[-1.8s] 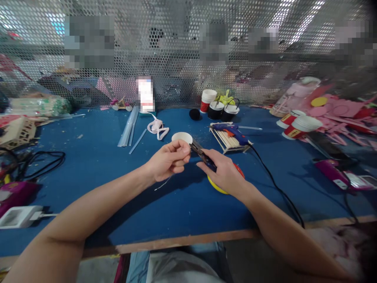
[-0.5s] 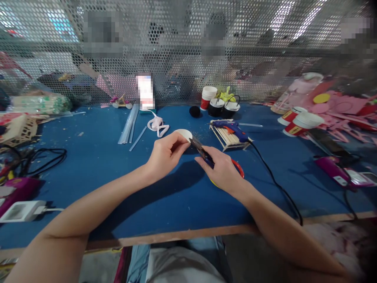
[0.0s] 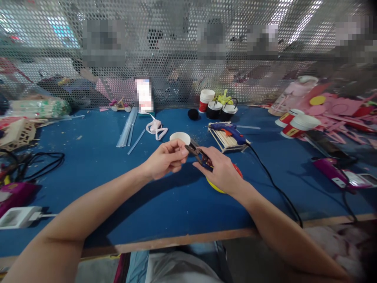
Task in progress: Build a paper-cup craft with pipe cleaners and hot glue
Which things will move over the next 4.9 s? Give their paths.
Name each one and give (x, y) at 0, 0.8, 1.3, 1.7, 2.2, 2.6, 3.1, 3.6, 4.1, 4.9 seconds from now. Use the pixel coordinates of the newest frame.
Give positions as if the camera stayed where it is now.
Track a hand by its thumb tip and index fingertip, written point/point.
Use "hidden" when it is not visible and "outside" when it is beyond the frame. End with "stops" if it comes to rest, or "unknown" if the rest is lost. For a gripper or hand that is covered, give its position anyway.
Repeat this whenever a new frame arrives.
blue-handled pliers: (200, 156) (200, 156) (200, 155) (201, 156) (202, 155) (200, 155) (202, 150) (179, 97) (177, 120) (183, 126)
thin metal wire: (183, 149) (182, 149) (183, 145) (182, 149) (184, 147) (182, 146) (174, 139) (146, 114) (154, 119) (181, 170)
left hand: (188, 150)/(184, 152) (188, 151)/(183, 153) (188, 149)/(183, 149) (187, 151)/(182, 153) (190, 149)/(186, 150) (188, 149)/(183, 151) (179, 137)/(179, 140) (149, 111)/(148, 116) (156, 120)/(158, 120) (195, 153)/(190, 156)
right hand: (196, 164)/(196, 150) (195, 166)/(196, 147) (195, 162)/(198, 149) (196, 165)/(196, 149) (195, 163)/(192, 154) (195, 163)/(196, 150) (196, 161)/(198, 147) (175, 102)/(176, 109) (175, 128)/(180, 120) (191, 144)/(193, 144)

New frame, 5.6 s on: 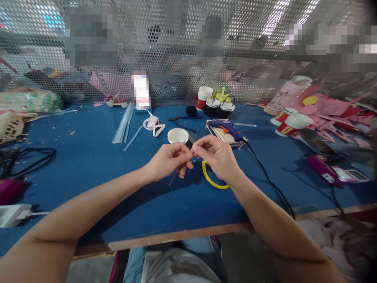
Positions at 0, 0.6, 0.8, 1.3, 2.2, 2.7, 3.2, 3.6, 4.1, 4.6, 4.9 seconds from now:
thin metal wire: (180, 165) (192, 154) (194, 151) (194, 150) (192, 149) (192, 150) (191, 150) (190, 148) (191, 148) (196, 147) (193, 149)
right hand: (194, 148)/(197, 148) (197, 145)/(198, 144) (199, 141)/(198, 144) (202, 140)/(198, 145) (195, 145)/(191, 149) (194, 146)/(192, 150) (194, 147)/(193, 152) (193, 147)/(191, 147) (195, 146)/(194, 147) (201, 140)/(198, 140) (194, 145)/(194, 148)

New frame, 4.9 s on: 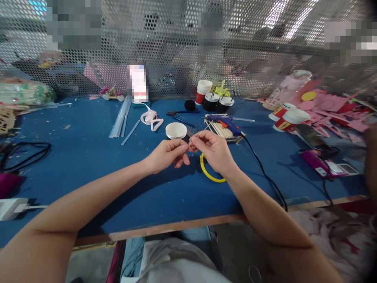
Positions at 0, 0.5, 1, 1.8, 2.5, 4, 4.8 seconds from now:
thin metal wire: (191, 143) (190, 144) (197, 140) (202, 136) (202, 136) (206, 128) (206, 126)
left hand: (190, 146)/(191, 152) (190, 149)/(189, 153) (190, 151)/(191, 160) (190, 152)/(191, 158) (189, 151)/(184, 161) (191, 157)/(185, 169) (193, 156)/(189, 163)
right hand: (192, 139)/(192, 142) (192, 139)/(193, 141) (197, 135)/(197, 139) (200, 133)/(201, 137) (198, 135)/(199, 134) (195, 143)/(194, 142) (195, 140)/(194, 140)

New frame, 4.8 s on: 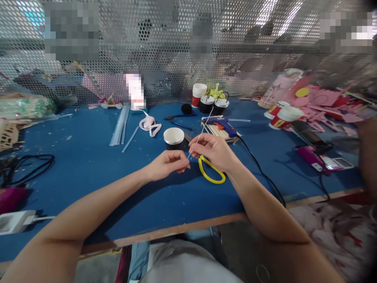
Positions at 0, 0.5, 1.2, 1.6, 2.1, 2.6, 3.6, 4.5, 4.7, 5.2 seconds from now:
thin metal wire: (201, 132) (199, 132) (189, 144) (190, 149) (196, 138) (198, 132) (185, 152) (189, 143) (186, 146) (188, 144)
left hand: (190, 161)/(187, 168) (185, 161)/(190, 154) (174, 145)/(182, 144) (187, 157)/(187, 159) (183, 150)/(180, 157) (180, 148)/(179, 141) (183, 156)/(182, 159) (184, 152)/(181, 157) (184, 152)/(182, 157) (183, 149)/(184, 143)
right hand: (191, 146)/(191, 146) (189, 147)/(189, 151) (199, 142)/(194, 142) (195, 141)/(196, 142) (210, 126)/(211, 128) (220, 120)/(220, 124) (187, 147)/(189, 149) (198, 137)/(200, 126) (192, 148)/(185, 143) (193, 147)/(188, 150)

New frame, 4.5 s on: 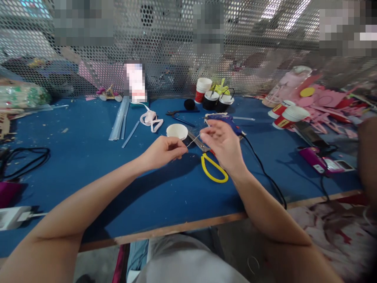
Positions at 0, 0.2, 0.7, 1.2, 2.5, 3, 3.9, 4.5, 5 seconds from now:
thin metal wire: (194, 141) (191, 145) (193, 142) (205, 122) (202, 132) (196, 143) (190, 145) (185, 144) (188, 141)
short black paper cup with white inside: (177, 134) (177, 134) (177, 134) (178, 134) (156, 128) stops
blue hot glue gun: (227, 121) (227, 121) (227, 121) (227, 121) (227, 121) (227, 121) (224, 120) (230, 121) (229, 136)
left hand: (189, 151)/(185, 155) (189, 151)/(186, 156) (188, 147)/(189, 141) (180, 145)/(180, 139) (202, 138)/(197, 146) (189, 144)/(191, 143) (195, 148)/(189, 159) (189, 149)/(186, 160) (189, 150)/(183, 161)
right hand: (204, 135)/(207, 123) (198, 146)/(190, 141) (198, 145)/(192, 148) (204, 128)/(204, 132) (200, 139)/(198, 137) (212, 130)/(203, 138) (227, 127)/(231, 126) (223, 132)/(225, 135) (219, 145)/(217, 144)

